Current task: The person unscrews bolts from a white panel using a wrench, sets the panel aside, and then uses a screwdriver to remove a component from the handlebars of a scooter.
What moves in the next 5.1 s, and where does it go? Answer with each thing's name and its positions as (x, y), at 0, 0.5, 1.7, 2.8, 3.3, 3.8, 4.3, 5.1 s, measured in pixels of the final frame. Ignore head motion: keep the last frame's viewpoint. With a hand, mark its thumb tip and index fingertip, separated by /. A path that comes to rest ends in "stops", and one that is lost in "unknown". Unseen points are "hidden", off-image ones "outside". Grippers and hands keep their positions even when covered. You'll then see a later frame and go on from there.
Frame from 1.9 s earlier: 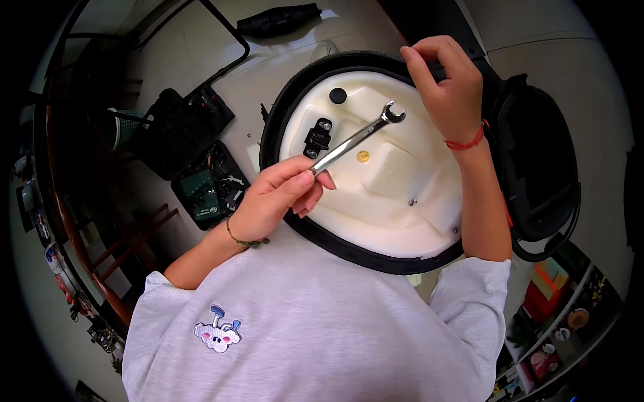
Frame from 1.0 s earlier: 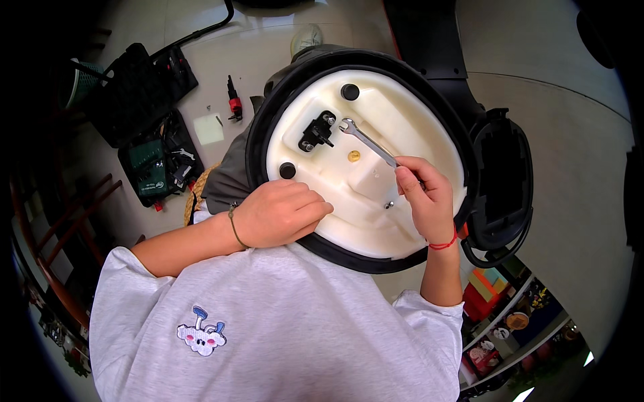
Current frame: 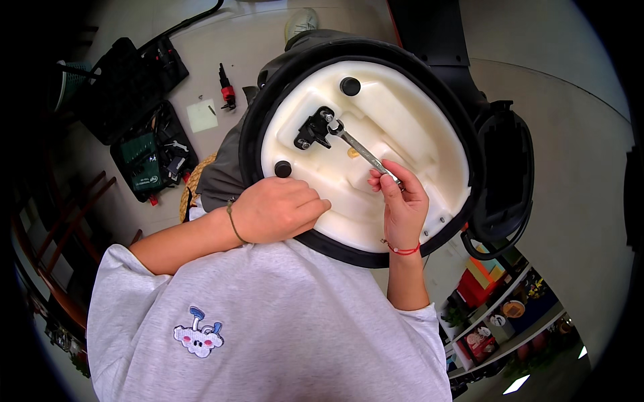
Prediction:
silver combination wrench: (366, 155) (368, 142) (425, 143) (366, 146) (384, 118) (382, 139) (380, 157) (376, 134)
left hand: (313, 214)/(326, 205) (311, 214)/(326, 205) (306, 219)/(317, 210) (305, 219)/(318, 210) (305, 219)/(317, 211) (305, 224)/(316, 211) (306, 218)/(318, 211) (307, 218)/(319, 210)
right hand: (385, 177)/(384, 161) (388, 159)/(389, 147) (469, 147)/(473, 126) (397, 165)/(389, 158) (423, 115)/(414, 106) (224, 179)/(211, 164) (423, 180)/(421, 168) (416, 143)/(407, 132)

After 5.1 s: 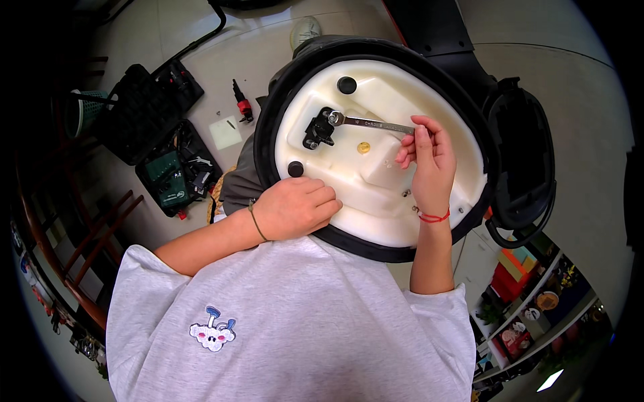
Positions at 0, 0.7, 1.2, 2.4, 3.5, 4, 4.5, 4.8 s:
silver combination wrench: (380, 125) (406, 169) (423, 205) (436, 218) stops
white scooter seat panel with black rim: (375, 153) (391, 147) (388, 155) (386, 160) stops
small silver nut: (333, 118) (336, 116) (339, 115) (329, 114) stops
left hand: (324, 215)/(335, 206) (324, 213)/(337, 202) (319, 109)/(332, 104) (317, 121)/(335, 111) (308, 110)/(324, 105) (313, 114)/(332, 108) (311, 115)/(325, 109) (309, 114)/(331, 106)
right hand: (421, 129)/(411, 119) (284, 111)/(268, 89) (422, 161)/(408, 150) (467, 169)/(453, 150) stops

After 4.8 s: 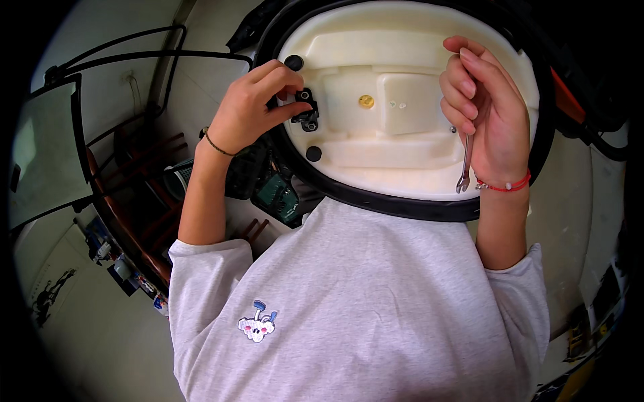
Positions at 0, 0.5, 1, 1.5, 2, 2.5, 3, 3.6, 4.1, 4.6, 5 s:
silver combination wrench: (470, 142) (472, 143) (533, 144) (516, 138) (393, 114) (368, 120) (372, 120) (370, 130) (368, 157) (361, 141) (358, 124)
white scooter seat panel with black rim: (399, 104) (403, 102) (403, 102) (403, 102) (397, 100) (381, 105) (384, 106) (395, 107) (402, 117) (398, 112) (393, 96)
small silver nut: (304, 94) (297, 92) (383, 102) (452, 119) stops
small silver nut: (312, 126) (312, 126) (312, 126) (312, 126) (312, 126) (318, 123) (326, 123) (330, 124) (340, 134) (333, 126) (328, 110)
left hand: (298, 104)/(306, 87) (294, 99)/(297, 86) (431, 111)/(445, 105) (433, 118)/(448, 110) (298, 155)/(303, 146) (304, 163)/(301, 148) (285, 142)/(268, 121) (288, 130)/(292, 118) (292, 135)/(296, 124) (294, 127)/(283, 113) (292, 118)/(278, 104)
right hand: (472, 56)/(442, 45) (472, 59)/(446, 47) (570, 86)/(546, 46) (543, 75)/(521, 46) (458, 90)/(442, 81) (429, 106)/(417, 98) (414, 113)/(404, 115) (402, 134)/(401, 133) (387, 178)/(408, 190) (387, 156)/(384, 153) (384, 117)/(382, 117)

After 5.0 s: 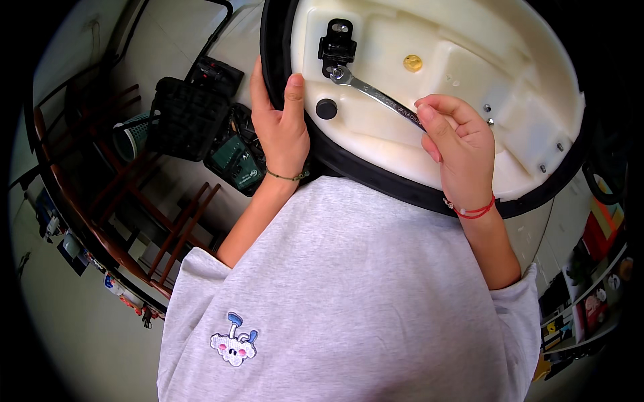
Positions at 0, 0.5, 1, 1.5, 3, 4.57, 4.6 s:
silver combination wrench: (388, 102) (398, 57) (442, 113) (387, 139) (369, 134) (409, 88) (409, 74)
small silver nut: (337, 73) (342, 87) stops
left hand: (297, 75)/(276, 54) (302, 84)/(274, 62) (301, 86)/(276, 64) (299, 84)/(277, 64) (302, 86)/(275, 62) stops
right hand: (426, 104)/(418, 102) (443, 9)/(422, 35) (528, 130)/(494, 120) (423, 185)/(404, 152) (391, 172)/(375, 172) (458, 90)/(443, 78) (456, 69)/(442, 57)

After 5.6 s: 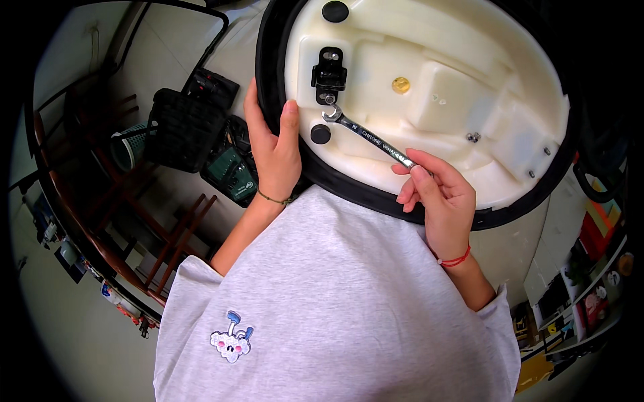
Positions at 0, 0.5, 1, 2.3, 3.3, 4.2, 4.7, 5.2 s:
silver combination wrench: (376, 142) (368, 152) (376, 141) (397, 80) (409, 139) (395, 141) (389, 143) (397, 141)
left hand: (291, 102)/(261, 77) (291, 102)/(264, 77) (292, 103)/(264, 76) (294, 101)/(265, 73) (324, 104)/(330, 90) (323, 106)/(330, 89) (333, 103)/(325, 93) (321, 102)/(329, 91)
right hand: (417, 170)/(406, 151) (409, 187)/(398, 163) (404, 187)/(395, 157) (437, 81)/(425, 70) (440, 168)/(431, 151) (433, 172)/(422, 156) (431, 175)/(420, 159) (436, 176)/(426, 159)

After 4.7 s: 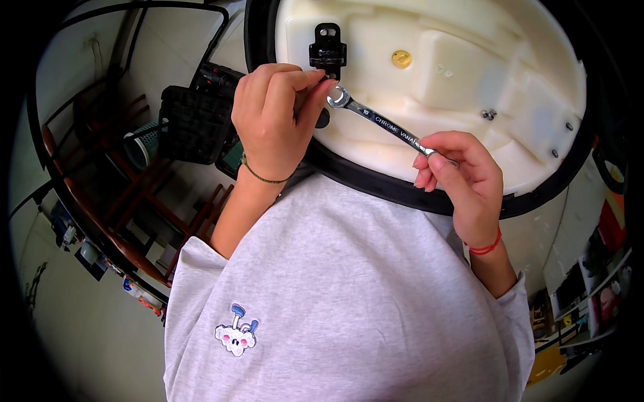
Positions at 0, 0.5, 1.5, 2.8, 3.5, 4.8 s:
silver combination wrench: (390, 126) (399, 123) (369, 122) (424, 123) (401, 142) (351, 125)
left hand: (329, 87)/(317, 78) (315, 87)/(322, 74) (292, 92)/(293, 76) (319, 90)/(326, 76) (317, 89)/(301, 77) (296, 90)/(296, 70)
right hand: (438, 159)/(425, 141) (443, 160)/(432, 141) (404, 159)/(390, 134) (467, 135)/(463, 119) (442, 161)/(431, 157) (377, 162)/(370, 161)

